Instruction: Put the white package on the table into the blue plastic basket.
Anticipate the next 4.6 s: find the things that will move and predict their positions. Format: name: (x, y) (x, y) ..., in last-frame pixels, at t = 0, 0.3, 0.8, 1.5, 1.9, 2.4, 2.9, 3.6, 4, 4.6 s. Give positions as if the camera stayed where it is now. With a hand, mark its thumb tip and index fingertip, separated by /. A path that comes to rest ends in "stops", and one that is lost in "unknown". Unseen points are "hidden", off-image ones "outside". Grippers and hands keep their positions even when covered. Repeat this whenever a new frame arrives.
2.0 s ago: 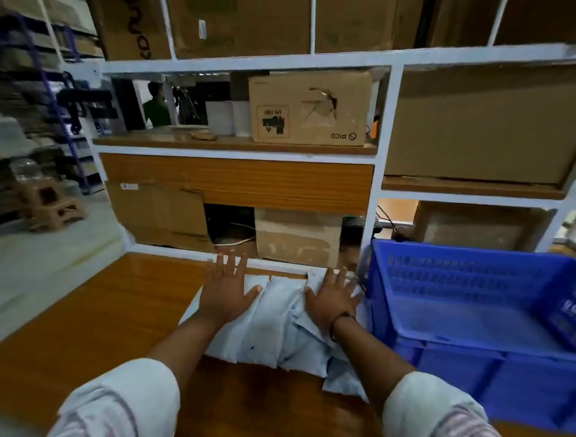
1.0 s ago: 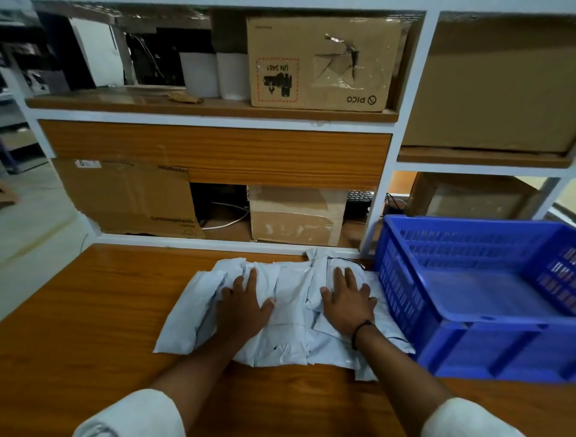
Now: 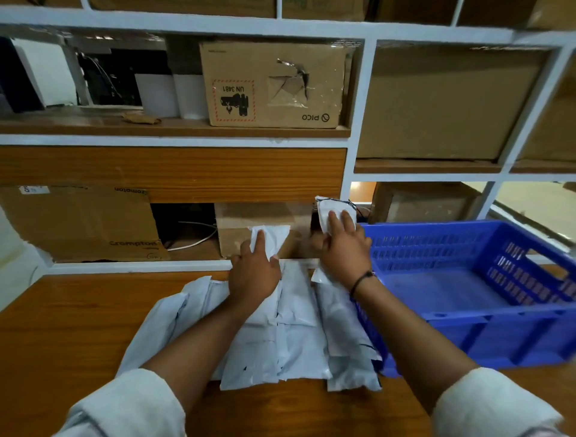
white package with black line: (335, 240) (386, 232) (429, 260) (422, 301) (419, 298) (410, 299) stops
white plastic package: (265, 273) (308, 257) (394, 251) (390, 294) (394, 298) (385, 298) stops
left hand: (274, 255)/(259, 230) (317, 239)/(300, 217) (402, 233)/(379, 212) (398, 281)/(366, 262) (405, 325)/(384, 283) (395, 324)/(373, 288) (404, 326)/(384, 284) (408, 259)/(395, 232) (344, 246)/(322, 224) (236, 294)/(215, 279)
right hand: (327, 238)/(331, 213) (382, 227)/(386, 205) (431, 255)/(425, 233) (434, 286)/(427, 280) (438, 312)/(411, 277) (426, 314)/(407, 283) (434, 324)/(400, 282) (421, 261)/(411, 225) (376, 239)/(379, 204) (264, 285)/(277, 262)

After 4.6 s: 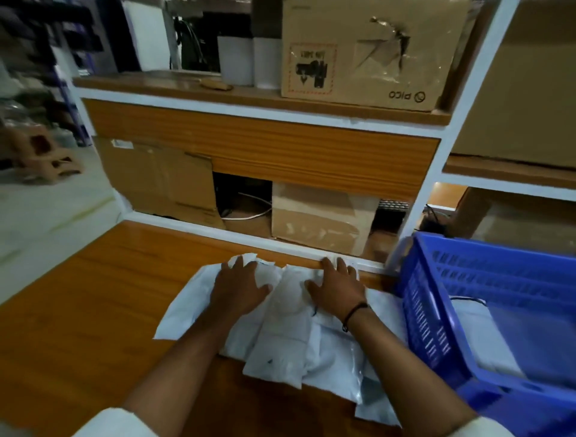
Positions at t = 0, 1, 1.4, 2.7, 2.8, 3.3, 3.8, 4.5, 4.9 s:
white plastic package: (187, 302) (239, 309) (234, 309) (365, 257) (383, 261) (503, 282) (525, 313) (526, 346) (522, 346)
white plastic package: (286, 326) (314, 324) (314, 322) (428, 269) (455, 270) outside outside (574, 358) (567, 356)
left hand: (275, 281)/(258, 260) (253, 296)/(237, 271) (249, 297)/(230, 270) (376, 241)/(363, 210) (403, 243)/(388, 210) (530, 277)/(503, 239) (557, 319)/(524, 283) (553, 378)/(529, 316) (544, 377)/(516, 310)
right hand: (306, 280)/(324, 258) (292, 311)/(306, 281) (282, 318)/(301, 287) (420, 259)/(419, 219) (453, 252)/(446, 219) outside/(568, 262) outside/(573, 304) outside/(554, 328) outside/(542, 323)

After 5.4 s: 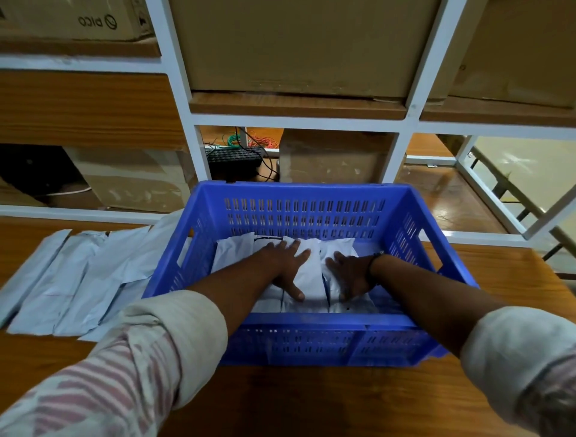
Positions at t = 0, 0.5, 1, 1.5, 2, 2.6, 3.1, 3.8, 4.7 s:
white plastic package: (29, 277) (29, 277) (29, 277) (29, 277) (29, 277) (30, 279) (23, 284) outside (125, 200)
white plastic package: (56, 284) (56, 284) (56, 284) (56, 284) (56, 284) (56, 284) (51, 290) (47, 275) (180, 189)
left hand: (302, 298)/(309, 246) (296, 299)/(308, 246) (288, 258)/(296, 215) (184, 200)/(186, 162) (90, 236)/(91, 206) (44, 271)/(37, 248) (35, 275)/(17, 246) outside (139, 188)/(126, 155)
right hand: (337, 298)/(328, 252) (332, 296)/(326, 250) (315, 254)/(319, 212) (219, 207)/(239, 168) (96, 229)/(118, 191) (30, 294)/(59, 256) (26, 286)/(63, 265) (27, 293)/(38, 248) (168, 196)/(180, 152)

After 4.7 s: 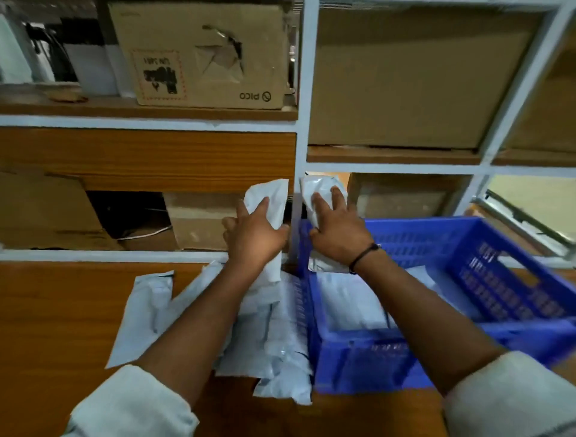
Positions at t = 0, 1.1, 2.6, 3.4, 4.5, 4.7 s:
white plastic package: (264, 236) (407, 289) (398, 289) (355, 292) (341, 298) (338, 303)
white plastic package: (324, 223) (463, 284) hidden (451, 284) stops
left hand: (286, 224)/(266, 197) (408, 289)/(384, 268) (400, 286)/(379, 269) (369, 272)/(341, 267) (339, 325)/(335, 279) (356, 299)/(345, 265)
right hand: (311, 230)/(316, 193) (461, 294)/(450, 271) unknown

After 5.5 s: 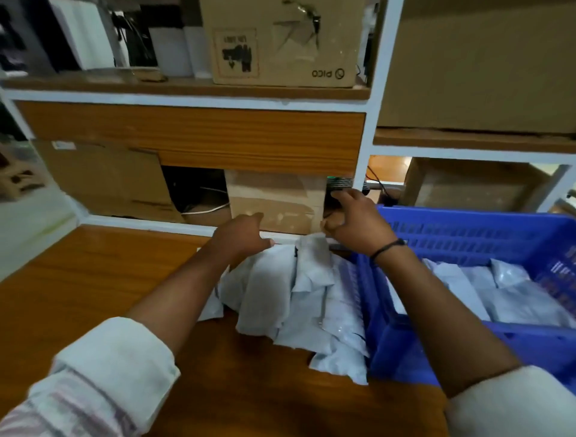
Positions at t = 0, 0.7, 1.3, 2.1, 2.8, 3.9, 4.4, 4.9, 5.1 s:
white plastic package: (210, 302) (200, 285) (194, 288) (248, 220) (389, 225) (441, 287) (436, 290) (423, 288) (420, 290)
white plastic package: (312, 262) (301, 269) (305, 273) (314, 221) (446, 218) (490, 287) (483, 291) (479, 290) (474, 292)
left hand: (274, 241)/(259, 212) (210, 281)/(204, 275) (215, 286)/(197, 268) (255, 229)/(248, 207) (397, 215)/(388, 198) (456, 298)/(426, 263) (447, 306)/(420, 260) (432, 317)/(422, 254) (431, 319)/(421, 255)
right hand: (324, 222)/(334, 194) (266, 284)/(279, 279) (277, 288)/(288, 261) (294, 237)/(303, 199) (439, 231)/(445, 195) (497, 306)/(474, 274) (496, 315)/(454, 262) (494, 314)/(453, 264) (493, 327)/(449, 270)

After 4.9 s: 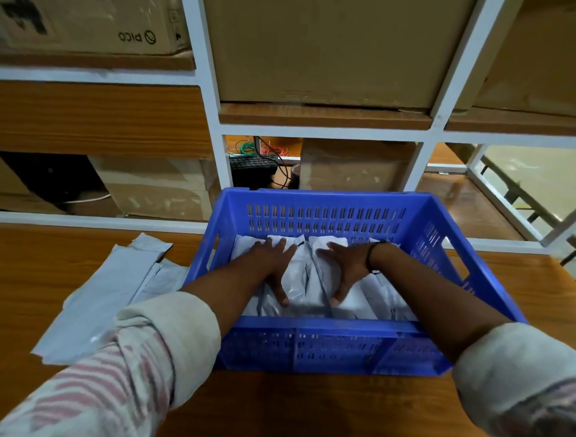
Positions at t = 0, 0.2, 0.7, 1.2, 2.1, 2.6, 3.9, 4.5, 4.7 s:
white plastic package: (337, 275) (335, 276) (325, 272) (323, 272) (328, 268) stops
white plastic package: (95, 297) (95, 297) (95, 297) (95, 297) (95, 297) (95, 297) (86, 297) (71, 265) (66, 247)
white plastic package: (178, 304) (178, 304) (178, 304) (178, 304) (178, 304) (178, 304) (164, 287) (140, 252) (135, 228)
left hand: (286, 305)/(295, 239) (285, 307)/(294, 240) (285, 307)/(294, 240) (285, 307)/(293, 240) (273, 243)/(273, 197) (158, 233)/(158, 200) (124, 282)/(113, 250) (111, 247)/(98, 216) (106, 228)/(94, 194)
right hand: (333, 301)/(319, 248) (333, 314)/(316, 254) (314, 285)/(313, 245) (316, 301)/(312, 245) (292, 241)/(306, 203) (173, 228)/(200, 189) (147, 292)/(163, 261) (138, 262)/(140, 223) (137, 229)/(138, 191)

